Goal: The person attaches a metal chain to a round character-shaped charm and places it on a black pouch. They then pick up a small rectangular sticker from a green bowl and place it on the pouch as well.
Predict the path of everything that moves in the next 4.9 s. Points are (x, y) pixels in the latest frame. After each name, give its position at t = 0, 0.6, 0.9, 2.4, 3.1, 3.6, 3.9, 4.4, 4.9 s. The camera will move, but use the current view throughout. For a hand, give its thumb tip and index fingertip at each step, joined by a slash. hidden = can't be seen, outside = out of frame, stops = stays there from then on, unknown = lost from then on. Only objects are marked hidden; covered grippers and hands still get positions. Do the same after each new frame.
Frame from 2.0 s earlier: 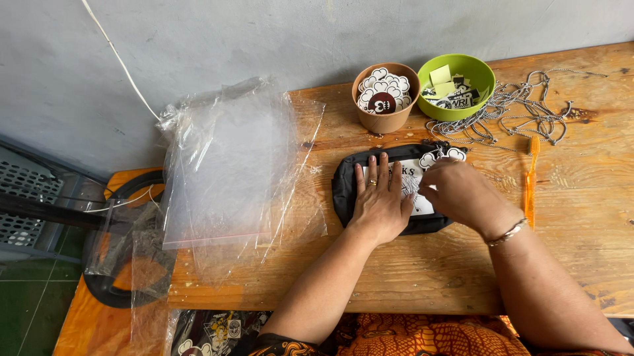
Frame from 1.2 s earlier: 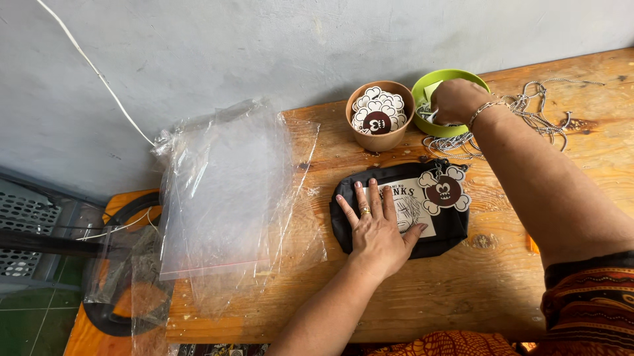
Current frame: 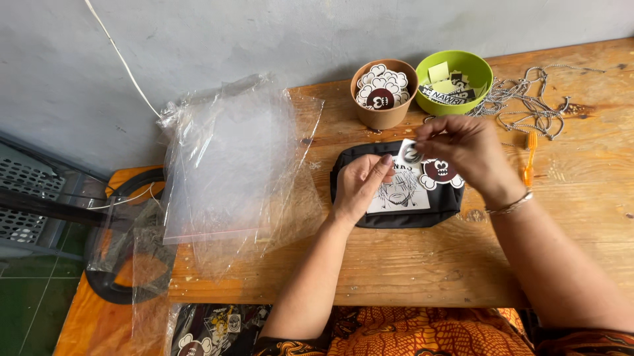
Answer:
black pouch with white Shanks print: (396, 185) (396, 185) (396, 185) (396, 185) (396, 185) (404, 187) (405, 188) (405, 190) (409, 197)
round skull-and-crossbones charm with chain: (440, 169) (440, 169) (440, 169) (440, 169) (436, 167) (441, 170) (441, 172) (440, 178) (445, 184)
small sticker with round N logo: (410, 153) (402, 169) (397, 169) (395, 197) (396, 199) (396, 199) (398, 202) (407, 207) (407, 207)
left hand: (392, 162)/(393, 171) (401, 182)/(395, 183) (385, 161)/(392, 168) (390, 210)/(378, 184) (388, 184)/(366, 165) (388, 178)/(364, 164) (398, 193)/(362, 155) (364, 165)/(349, 148) (367, 159)/(355, 161)
right hand: (417, 149)/(419, 137) (412, 168)/(409, 159) (407, 169)/(405, 160) (406, 193)/(400, 188) (423, 165)/(421, 152) (432, 156)/(431, 145) (426, 157)/(428, 143) (422, 164)/(424, 151) (416, 161)/(419, 151)

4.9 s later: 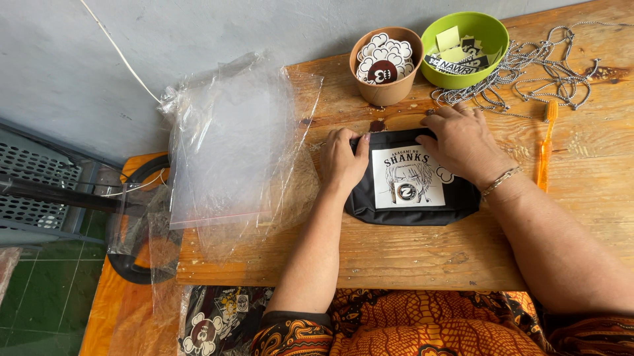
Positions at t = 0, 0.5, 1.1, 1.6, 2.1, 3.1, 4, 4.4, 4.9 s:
black pouch with white Shanks print: (411, 177) (411, 176) (418, 175) (428, 159) stops
round skull-and-crossbones charm with chain: (451, 162) (468, 156) (474, 158) (478, 157) (466, 156) (481, 137) stops
left hand: (369, 138)/(357, 141) (371, 139)/(366, 138) (393, 149)/(380, 126) (397, 151)/(386, 127) (394, 139)/(382, 117) (408, 150)/(399, 124) (401, 137)/(376, 117) (407, 142)/(385, 122) (393, 160)/(390, 126)
right hand: (421, 138)/(425, 127) (370, 175)/(399, 148) (458, 124)/(455, 123) (478, 130)/(470, 127) (454, 139)/(459, 126) (401, 169)/(417, 128) (405, 175)/(410, 134) (405, 174)/(411, 134) (399, 171)/(411, 133)

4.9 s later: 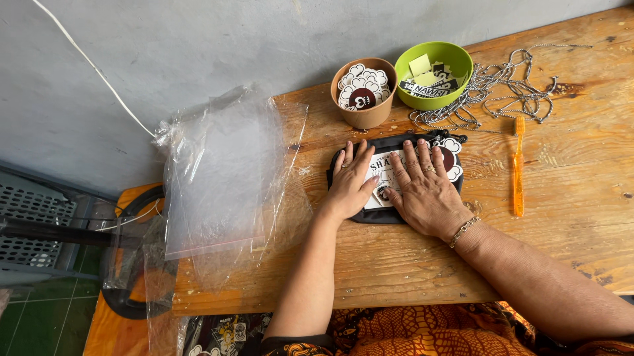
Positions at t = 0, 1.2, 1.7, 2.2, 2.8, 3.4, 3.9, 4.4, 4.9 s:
left hand: (378, 180)/(373, 147) (385, 201)/(377, 173) (389, 206)/(377, 172) (385, 209)/(377, 172) (383, 200)/(377, 169) (364, 164)/(359, 152) (394, 167)/(383, 146) (381, 160)/(364, 138) (378, 160)/(374, 145)
right hand: (384, 190)/(392, 153) (393, 198)/(390, 156) (395, 198)/(389, 157) (395, 197)/(390, 157) (395, 198)/(390, 159) (416, 168)/(427, 134) (397, 173)/(415, 140) (398, 173)/(416, 137) (386, 191)/(384, 155)

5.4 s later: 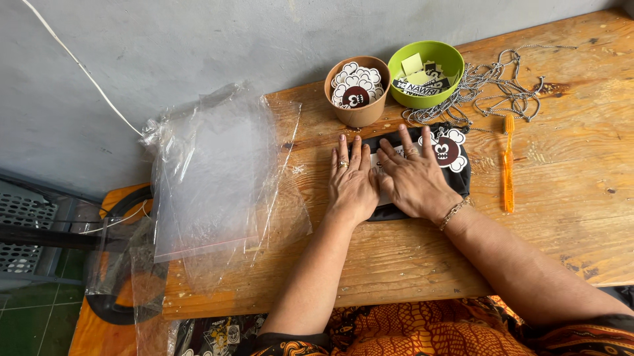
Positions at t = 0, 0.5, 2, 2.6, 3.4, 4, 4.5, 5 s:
black pouch with white Shanks print: (404, 174) (404, 174) (404, 174) (404, 174) (417, 193) (427, 204) (426, 205) (429, 197)
clear plastic bag: (256, 194) (256, 194) (256, 194) (270, 196) (287, 169) (299, 183) (298, 188) (306, 188)
left hand: (374, 172)/(366, 148) (374, 171)/(365, 147) (295, 186)/(266, 176) (303, 171)/(296, 172) (371, 190)/(336, 166) (367, 174)/(354, 174) (352, 172)/(347, 174) (368, 178)/(347, 165)
right hand: (379, 174)/(379, 150) (380, 171)/(383, 150) (404, 158)/(406, 143) (402, 158)/(407, 144) (418, 167)/(419, 140) (445, 167)/(457, 165) (436, 167)/(443, 156) (442, 154)/(453, 160)

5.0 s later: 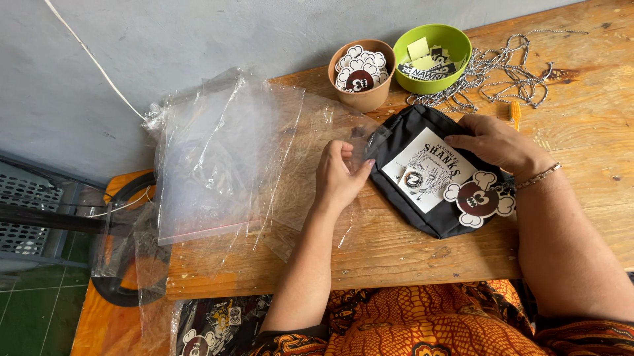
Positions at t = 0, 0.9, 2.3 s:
left hand: (371, 163)/(350, 150) (409, 186)/(408, 170) (370, 185)/(353, 163)
right hand: (446, 141)/(457, 146) (440, 145)/(448, 142) (455, 143)/(450, 132)

